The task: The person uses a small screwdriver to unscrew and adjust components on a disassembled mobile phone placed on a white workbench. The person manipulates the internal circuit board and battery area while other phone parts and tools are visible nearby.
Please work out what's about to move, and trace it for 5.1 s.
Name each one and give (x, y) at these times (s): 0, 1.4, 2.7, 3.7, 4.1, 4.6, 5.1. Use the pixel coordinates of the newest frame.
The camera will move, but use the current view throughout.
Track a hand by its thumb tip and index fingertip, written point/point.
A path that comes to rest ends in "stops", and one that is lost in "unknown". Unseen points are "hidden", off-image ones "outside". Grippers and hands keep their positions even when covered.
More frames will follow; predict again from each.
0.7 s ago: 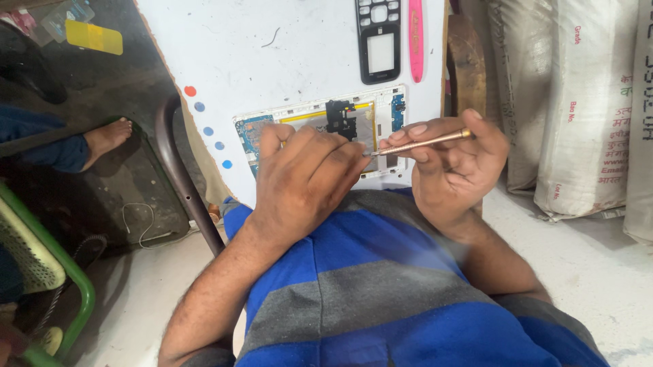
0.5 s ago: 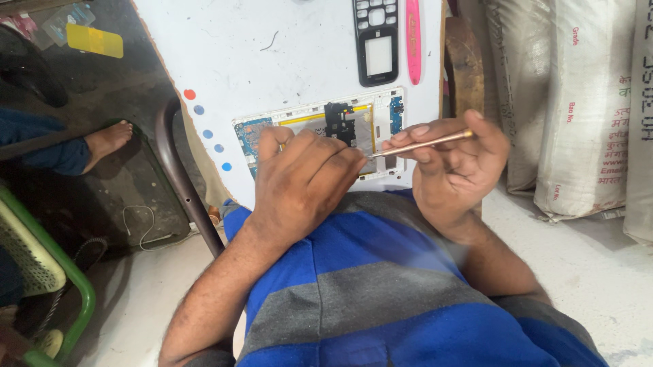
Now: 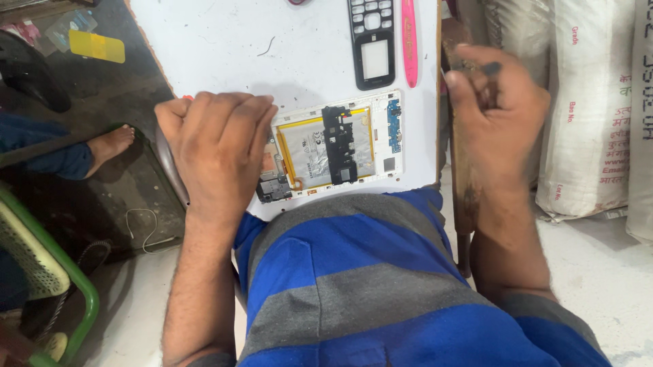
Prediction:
small copper-coloured screwdriver: (484, 71) (448, 59) (480, 61) (400, 104) (311, 103) (328, 94) (469, 129)
left hand: (267, 108)/(263, 109) (247, 98)/(243, 85) (248, 122)/(240, 119) (259, 131)/(249, 119) (260, 134)/(249, 127) (262, 136)/(249, 127) (264, 138)/(256, 131)
right hand: (455, 82)/(468, 59) (432, 56)/(437, 55) (454, 58)/(455, 53) (379, 99)/(384, 92) (309, 101)/(301, 92) (315, 88)/(305, 77) (507, 102)/(455, 109)

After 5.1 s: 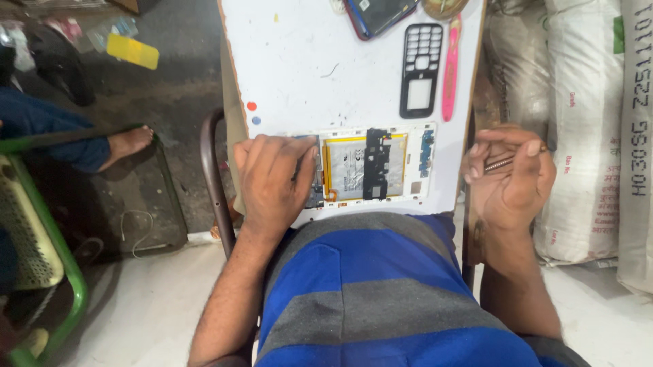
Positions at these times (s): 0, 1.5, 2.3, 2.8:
small copper-coloured screwdriver: (500, 163) (492, 159) outside outside
round brass-coloured speaker magnet: (444, 6) (444, 6) outside (479, 26)
left hand: (315, 150)/(311, 142) (305, 142)/(302, 128) stops
right hand: (538, 143)/(487, 145) (475, 157)/(473, 131) (427, 33)/outside (520, 24)/(490, 8)

